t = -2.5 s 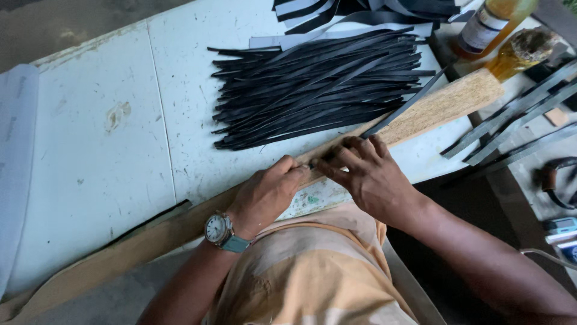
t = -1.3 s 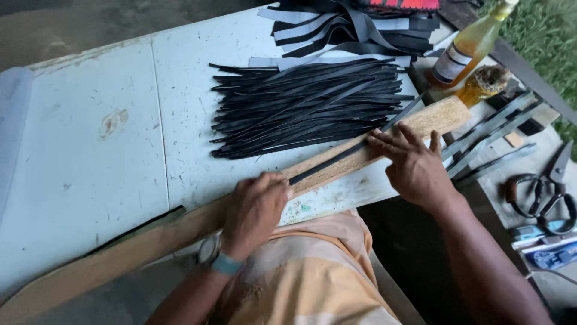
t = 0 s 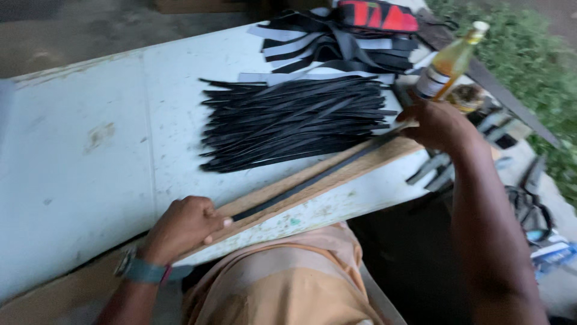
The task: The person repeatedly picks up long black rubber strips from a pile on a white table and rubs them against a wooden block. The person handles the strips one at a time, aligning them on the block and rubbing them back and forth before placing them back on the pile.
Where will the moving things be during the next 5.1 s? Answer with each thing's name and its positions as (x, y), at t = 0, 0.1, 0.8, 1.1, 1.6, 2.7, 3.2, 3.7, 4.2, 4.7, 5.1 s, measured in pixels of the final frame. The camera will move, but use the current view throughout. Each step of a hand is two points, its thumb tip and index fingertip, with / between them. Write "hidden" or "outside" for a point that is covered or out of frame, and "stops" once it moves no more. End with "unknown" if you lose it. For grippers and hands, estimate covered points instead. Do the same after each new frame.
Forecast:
narrow black rubber strip: (311, 181) (305, 186) (323, 169) (318, 173) (315, 176) (302, 114) (289, 119) hidden hidden hidden hidden
left hand: (230, 222)/(210, 229) (229, 221)/(208, 228) (236, 210)/(215, 216) (234, 215)/(212, 222) (227, 223)/(205, 232) (209, 149)/(215, 145) (208, 136)/(210, 139) (213, 100)/(211, 101) (152, 85)/(154, 78) (281, 138)/(270, 104) (268, 109)/(262, 97)
right hand: (404, 136)/(399, 121) (391, 128)/(389, 114) (260, 236)/(249, 199) (312, 208)/(295, 178) (377, 166)/(368, 138) (396, 94)/(390, 85) (334, 122)/(341, 91) (280, 115)/(287, 88) (289, 116)/(295, 88) (308, 108)/(321, 83) (311, 99)/(323, 81)

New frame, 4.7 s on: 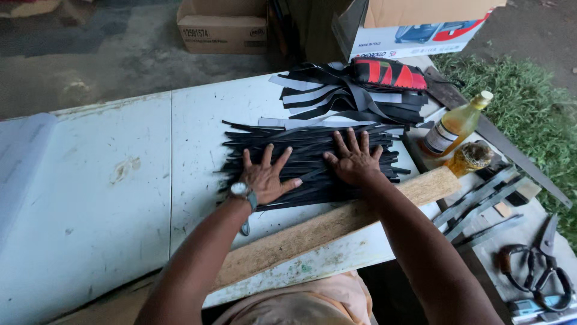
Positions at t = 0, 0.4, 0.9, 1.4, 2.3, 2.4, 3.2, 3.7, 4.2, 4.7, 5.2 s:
black rubber strip with pale underside: (126, 284) (126, 284) (126, 284) (126, 284) (122, 251) (143, 248) (320, 213) (312, 214) (313, 222) (318, 241) (289, 235)
long wooden plank: (261, 252) (261, 252) (261, 252) (261, 252) (261, 252) (261, 252) (261, 252) (261, 252) (239, 254) (237, 277) (221, 252)
left hand: (298, 181)/(289, 147) (287, 153)/(282, 141) (287, 170)/(286, 150) (204, 205)/(199, 149) (204, 209)/(203, 209) (220, 173)/(221, 182) (224, 237)/(222, 231) (214, 258)/(208, 239) (223, 286)/(215, 240) (225, 308)/(215, 261) (189, 291)/(184, 243)
right hand: (325, 153)/(337, 131) (327, 146)/(339, 129) (303, 157)/(309, 133) (288, 176)/(287, 160) (214, 194)/(206, 185) (220, 168)/(208, 146) (406, 188)/(401, 183) (393, 191)/(390, 185) (401, 190)/(402, 182) (410, 198)/(404, 190) (390, 200)/(385, 193)

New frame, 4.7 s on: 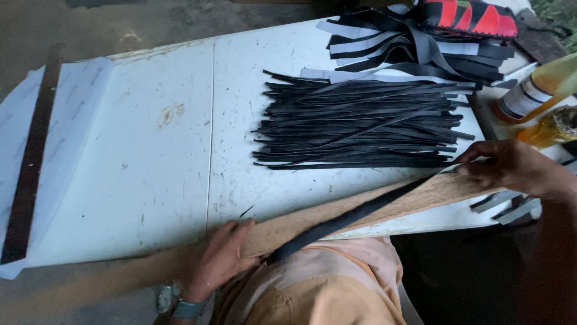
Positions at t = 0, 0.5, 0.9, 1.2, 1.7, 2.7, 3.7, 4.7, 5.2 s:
black rubber strip with pale underside: (356, 213) (326, 203) (335, 202) (333, 200) (337, 197) (336, 197) (471, 164) (460, 165) (451, 170)
long wooden plank: (266, 237) (253, 212) (256, 208) (254, 210) (247, 203) (263, 198) stops
left hand: (255, 264)/(248, 219) (223, 244)/(220, 200) (229, 235)/(224, 195) (234, 235)/(232, 190) (221, 233)/(223, 188) (441, 173)/(442, 162) (423, 181)/(422, 183) (409, 178)/(415, 178) (401, 180)/(404, 181)
right hand: (467, 178)/(459, 169) (440, 178)/(435, 170) (437, 185)/(435, 180) (439, 186)/(438, 181) (451, 179)/(449, 175) (450, 179)/(446, 175) (458, 182)/(454, 175) (462, 210)/(440, 172) (456, 209)/(432, 173)

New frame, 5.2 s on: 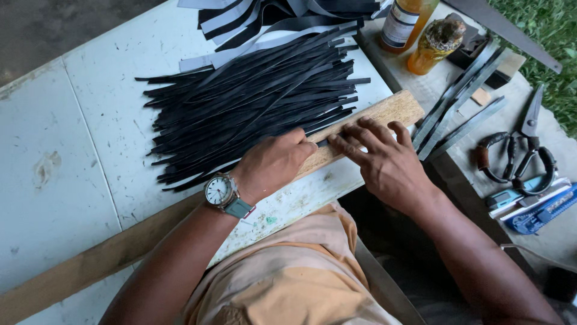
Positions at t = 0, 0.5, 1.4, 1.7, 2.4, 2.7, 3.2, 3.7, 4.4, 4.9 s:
black rubber strip with pale underside: (322, 144) (310, 150) (286, 156) (273, 159) (259, 163) (254, 162) (254, 160) (275, 168) (314, 154) (312, 152)
left hand: (304, 154)/(309, 154) (291, 160)/(300, 156) (263, 167)/(274, 163) (254, 171)/(264, 166) (240, 172)/(248, 168) (232, 175)/(238, 171) (226, 175)/(228, 172) (214, 190)/(230, 178) (271, 177)/(281, 170) (265, 176)/(272, 170)
right hand: (367, 165)/(333, 136) (354, 171)/(325, 140) (327, 175)/(300, 148) (318, 181)/(290, 152) (304, 181)/(271, 157) (294, 183)/(264, 158) (280, 179)/(248, 159) (359, 153)/(345, 143) (336, 181)/(308, 155) (327, 183)/(295, 159)

